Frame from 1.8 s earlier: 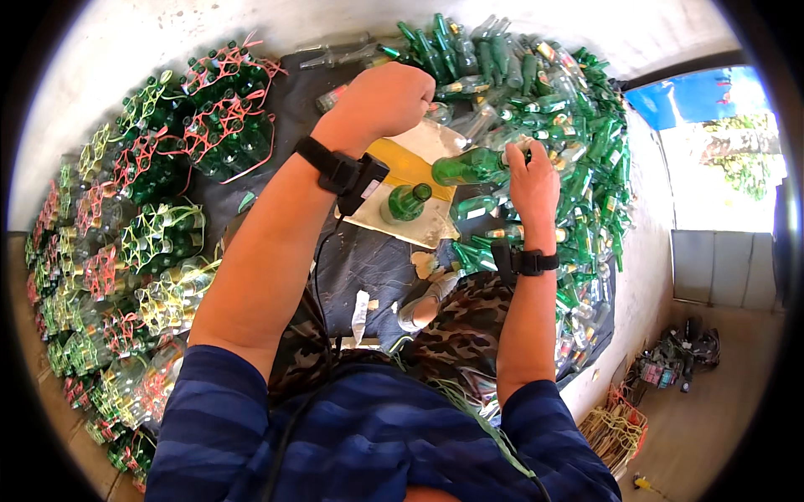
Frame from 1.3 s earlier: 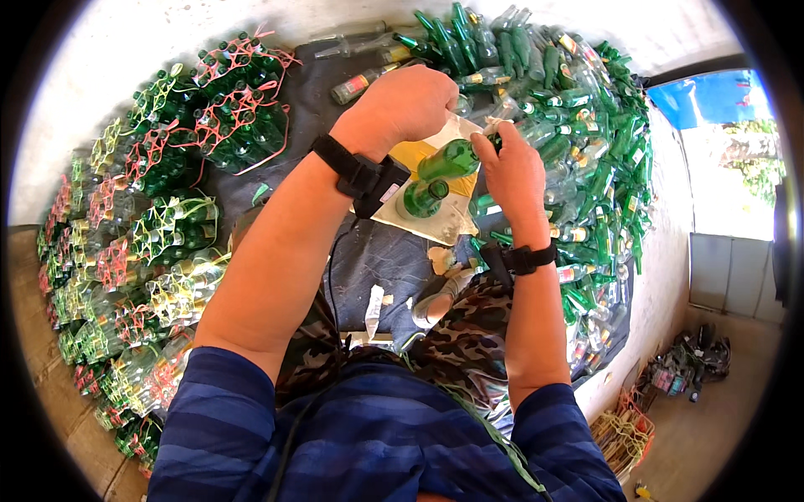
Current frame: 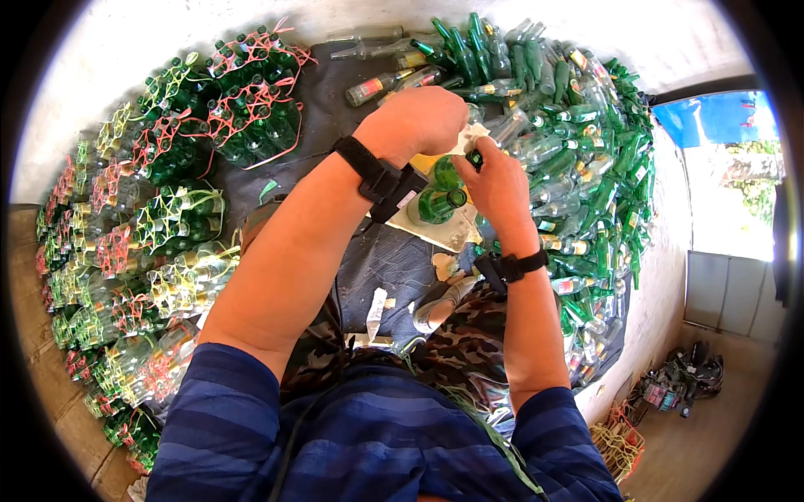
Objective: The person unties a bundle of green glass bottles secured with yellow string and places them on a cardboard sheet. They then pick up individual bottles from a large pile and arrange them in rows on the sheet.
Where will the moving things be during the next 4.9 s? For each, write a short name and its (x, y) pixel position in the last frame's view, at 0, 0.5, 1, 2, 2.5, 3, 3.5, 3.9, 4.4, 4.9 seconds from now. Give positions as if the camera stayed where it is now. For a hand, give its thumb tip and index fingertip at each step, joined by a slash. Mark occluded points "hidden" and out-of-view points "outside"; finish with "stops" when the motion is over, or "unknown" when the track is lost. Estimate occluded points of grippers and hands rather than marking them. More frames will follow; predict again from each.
green glass bottle with white label: (497, 212) (497, 212) (497, 212) (497, 212) (497, 212) (501, 212) (489, 220) (528, 210) (593, 147) (658, 210)
small white rag: (476, 134) (471, 133) (507, 157) (542, 195) hidden hidden hidden hidden hidden hidden
left hand: (441, 135)/(443, 130) (443, 143)/(444, 136) (440, 146)/(437, 140) (436, 136)/(436, 121) (425, 143)/(427, 128) (423, 152)/(431, 136) (430, 142)/(431, 130) (467, 103)/(463, 96) (505, 98)/(499, 94) (514, 94)/(509, 88)
right hand: (456, 160)/(477, 157) (451, 163)/(470, 156) (492, 177)/(506, 160) (540, 191)/(543, 199) (475, 227)/(474, 232) (484, 205)/(495, 224) (473, 217)/(470, 225) (516, 204)/(509, 204) (563, 180)/(576, 156) (625, 247)/(648, 215)

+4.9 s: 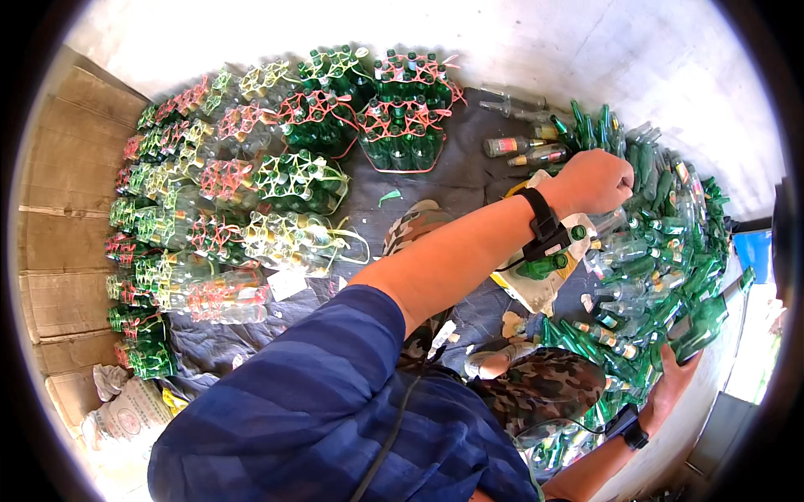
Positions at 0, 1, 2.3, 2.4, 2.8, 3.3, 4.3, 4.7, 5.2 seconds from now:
green glass bottle with white label: (703, 321) (635, 207) (579, 219) stops
small white rag: hidden hidden (660, 236) (661, 237) (661, 240) (660, 243) (654, 322) (599, 344) (549, 324)
left hand: (626, 195)/(624, 188) (643, 173)/(623, 167) (597, 200)/(582, 184) (596, 203)/(582, 187) (593, 213)/(582, 196) (592, 219)/(587, 197) (587, 190)/(590, 179) (585, 184)/(590, 169) (583, 181)/(584, 166)
right hand: (669, 347)/(695, 325) (627, 232)/(657, 222) (647, 242)/(653, 237) (648, 244)/(652, 239) (649, 247)/(653, 244) (650, 251)/(652, 246) (646, 322)/(647, 321) (590, 348)/(591, 344) (543, 330)/(544, 327)

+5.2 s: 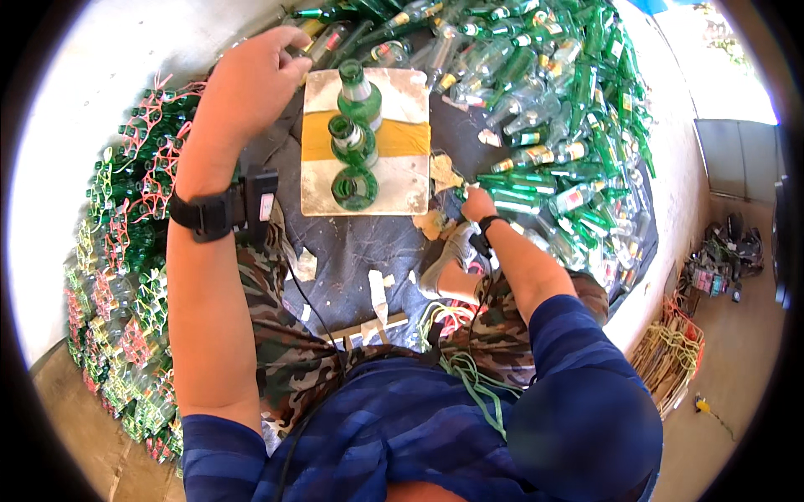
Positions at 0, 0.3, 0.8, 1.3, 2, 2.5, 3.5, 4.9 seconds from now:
unlabelled green glass bottle: hidden hidden hidden hidden (523, 121) outside outside (358, 63)
small white rag: (470, 187) (468, 182) hidden hidden (551, 49) hidden outside (383, 9)
left hand: (305, 63)/(301, 44) (305, 67)/(300, 55) (313, 68)/(315, 53) (306, 69)/(304, 62) (306, 36)/(312, 26) (384, 43)/outside (270, 12)/outside outside
right hand: (469, 198)/(469, 194) (465, 195)/(466, 192) (463, 193)/(461, 190) (458, 198)/(464, 184) (534, 58)/(543, 60) unknown

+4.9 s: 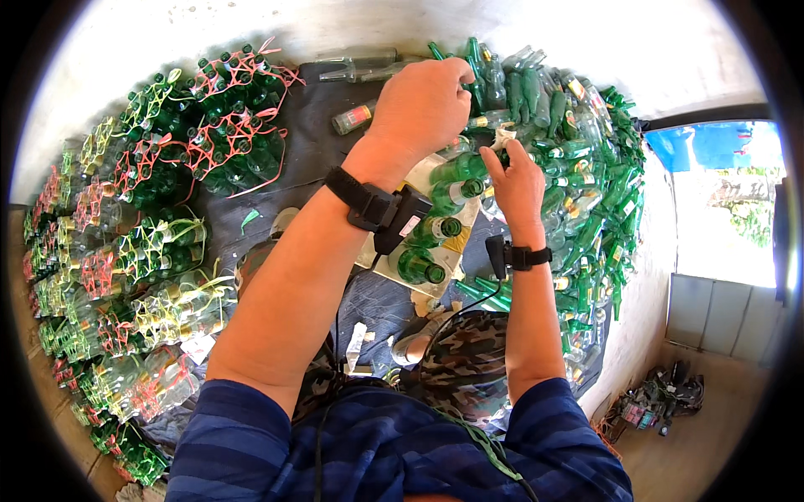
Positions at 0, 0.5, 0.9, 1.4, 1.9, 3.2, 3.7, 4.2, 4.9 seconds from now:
small white rag: (504, 137) (500, 136) (494, 136) (489, 136) (491, 140) (538, 244) (482, 280) (467, 277) (502, 258)
left hand: (466, 94)/(464, 81) (462, 101)/(461, 91) (458, 111)/(459, 100) (457, 112)/(458, 101) (455, 113)/(454, 103) (432, 181)/(428, 160) (430, 164)/(426, 144) (413, 169)/(414, 152) (402, 148)/(403, 127)
right hand: (484, 151)/(503, 157) (476, 152)/(496, 156) (473, 147)/(491, 151) (468, 148)/(479, 150) (470, 148)/(481, 150) (532, 250)/(536, 250) (474, 286)/(476, 281) (462, 283)/(461, 284) (498, 278)/(504, 275)

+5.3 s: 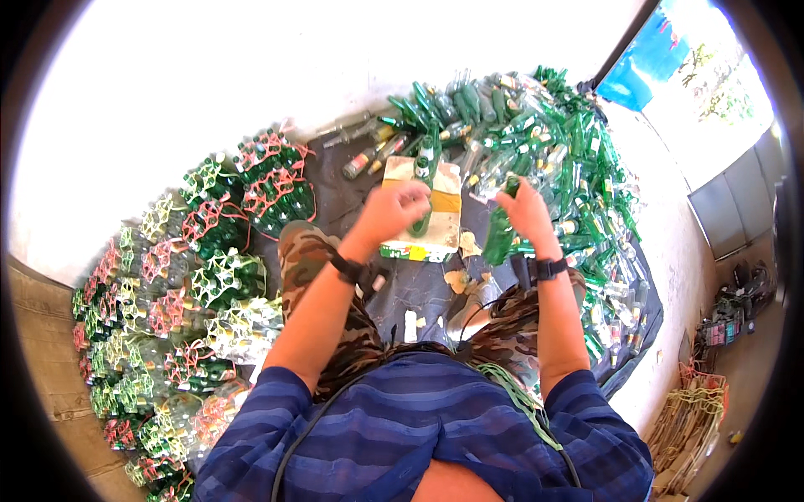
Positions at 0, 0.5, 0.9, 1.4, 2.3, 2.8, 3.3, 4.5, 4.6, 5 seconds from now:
plain green glass bottle: (500, 228) (418, 218) (368, 174) (388, 182) (397, 196) (396, 194) (397, 196) stops
small white rag: (518, 179) (426, 180) (409, 115) (506, 145) (477, 158) (482, 159) (493, 164) (422, 153) (423, 152) (427, 147)
left hand: (424, 206)/(423, 192) (425, 233)/(418, 206) (381, 175)/(370, 160) (391, 173)/(381, 171) (397, 195)/(392, 186) (378, 179)/(384, 168) (407, 176)/(392, 162) (413, 173)/(400, 169) stops
right hand: (498, 196)/(514, 183) (411, 214)/(425, 197) (402, 164)/(402, 142) (499, 155)/(498, 153) (473, 168)/(477, 169) (481, 170)/(484, 172) (490, 172)/(491, 172) (425, 171)/(426, 160) (426, 171)/(427, 160) (429, 164)/(432, 156)

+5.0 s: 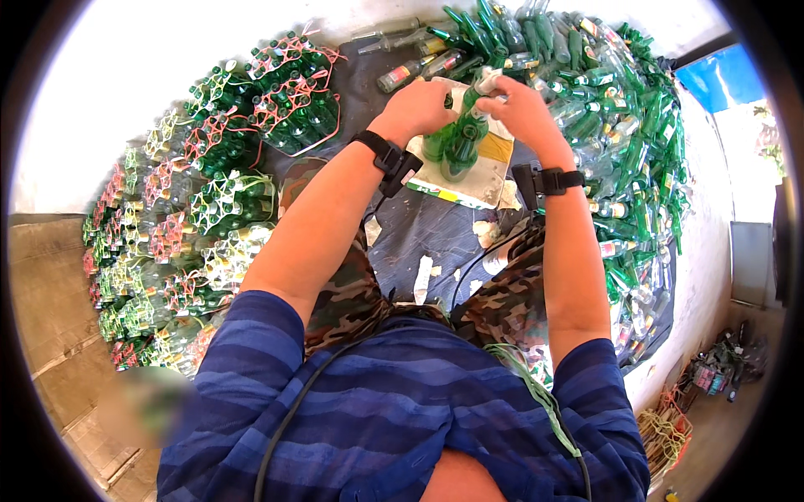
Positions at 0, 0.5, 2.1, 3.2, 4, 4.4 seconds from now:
small white rag: (487, 82) (489, 54) (476, 84) (537, 102) (606, 143) hidden
left hand: (456, 115)/(446, 97) (439, 120)/(439, 99) (455, 114)/(441, 102) (421, 96)/(422, 82) (503, 200)/(504, 198) (480, 208)/(476, 202)
right hand: (485, 103)/(491, 93) (480, 84)/(489, 66) (471, 111)/(476, 99) (536, 125)/(538, 105) (603, 146)/(602, 142) (651, 158)/(651, 138)

